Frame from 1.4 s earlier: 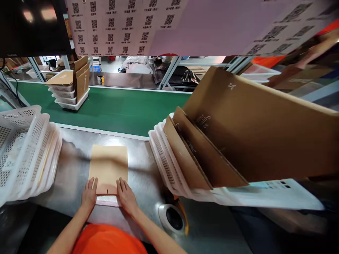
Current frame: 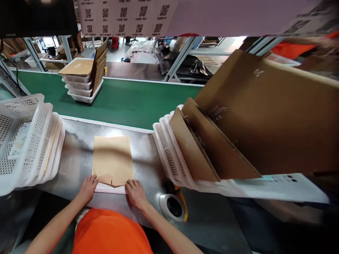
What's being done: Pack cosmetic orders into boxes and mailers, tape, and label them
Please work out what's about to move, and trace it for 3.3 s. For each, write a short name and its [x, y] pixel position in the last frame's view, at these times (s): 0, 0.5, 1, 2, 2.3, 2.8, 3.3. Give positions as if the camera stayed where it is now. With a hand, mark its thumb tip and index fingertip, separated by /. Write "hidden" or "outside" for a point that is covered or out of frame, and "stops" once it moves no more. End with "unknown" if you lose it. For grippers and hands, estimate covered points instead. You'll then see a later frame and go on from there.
tan padded mailer: [113, 162] [113, 161] [111, 165] [104, 170] [105, 168] stops
thin adhesive liner strip: hidden hidden [112, 194] [153, 220] hidden hidden hidden
left hand: [93, 184]/[98, 182] [96, 182]/[93, 178] [96, 182]/[94, 182] [85, 185]/[84, 185] [97, 213]/[104, 194] [87, 202]/[92, 191] [84, 197]/[90, 192]
right hand: [125, 186]/[125, 187] [103, 178]/[101, 167] [95, 187]/[93, 186] [154, 224]/[152, 218] [122, 213]/[113, 193] [126, 204]/[119, 195] [126, 196]/[121, 190]

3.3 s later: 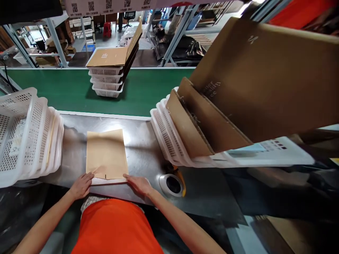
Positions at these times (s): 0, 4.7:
tan padded mailer: [106, 156] [100, 154]
left hand: [89, 186]/[94, 182] [97, 172]/[94, 153]
right hand: [129, 182]/[123, 177] [92, 174]/[92, 172]

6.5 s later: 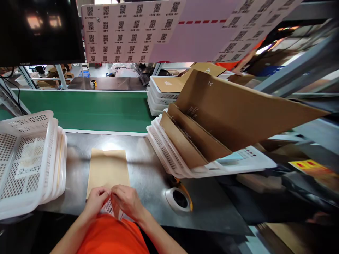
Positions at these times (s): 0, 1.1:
printed shipping label: [110, 207] [112, 189]
left hand: [113, 189]/[112, 196] [100, 211]/[97, 209]
right hand: [113, 192]/[111, 195] [119, 182]/[122, 176]

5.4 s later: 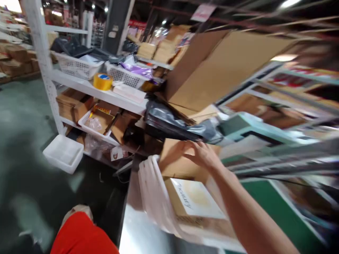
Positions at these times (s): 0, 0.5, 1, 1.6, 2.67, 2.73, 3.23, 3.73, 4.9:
small printed cardboard box: [183, 159] [199, 156] outside outside outside outside outside outside outside
right hand: [182, 148]/[183, 140] [208, 154]/[210, 151] unknown

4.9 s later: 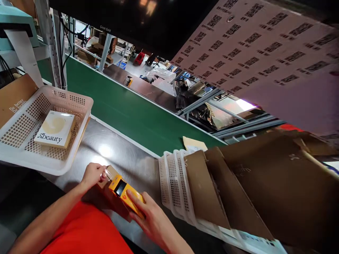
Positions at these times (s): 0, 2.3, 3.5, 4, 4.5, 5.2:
small printed cardboard box: [115, 193] [112, 187] [119, 180] [122, 186] [127, 195] [111, 184]
yellow tape dispenser with tape roll: [126, 193] [187, 236] [209, 248] stops
white and gold beauty product box: [56, 130] [56, 130] [56, 130] [61, 128] [118, 156] [106, 181]
left hand: [104, 165]/[104, 173] [111, 161]/[103, 170] [92, 191]/[100, 178] [72, 129]/[54, 114] [118, 187]/[100, 151] [98, 163]/[99, 161]
right hand: [132, 213]/[125, 191] [146, 237]/[139, 217] unknown

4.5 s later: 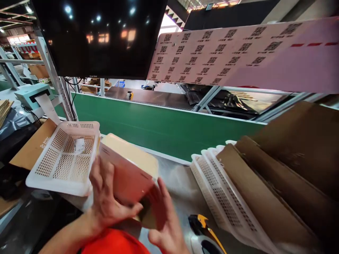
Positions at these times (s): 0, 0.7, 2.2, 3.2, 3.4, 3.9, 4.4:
small printed cardboard box: [148, 210] [136, 206] [151, 217] [144, 215] [141, 215] [141, 215] [143, 216]
yellow tape dispenser with tape roll: [204, 236] [204, 236] [208, 240] [147, 211] [147, 207] [141, 203] [146, 202]
white and gold beauty product box: [127, 169] [131, 204] hidden hidden hidden hidden hidden
left hand: [134, 200]/[105, 166] [117, 184]/[119, 182] [137, 205]/[143, 205] [141, 200]/[141, 210] [134, 194]/[136, 201] [118, 183]/[120, 189] [125, 193]/[126, 197]
right hand: [150, 221]/[157, 182] [139, 222]/[133, 190] [217, 247]/[223, 250] [166, 240]/[153, 218] [171, 244]/[155, 218] [165, 233]/[151, 212] [162, 231]/[149, 210]

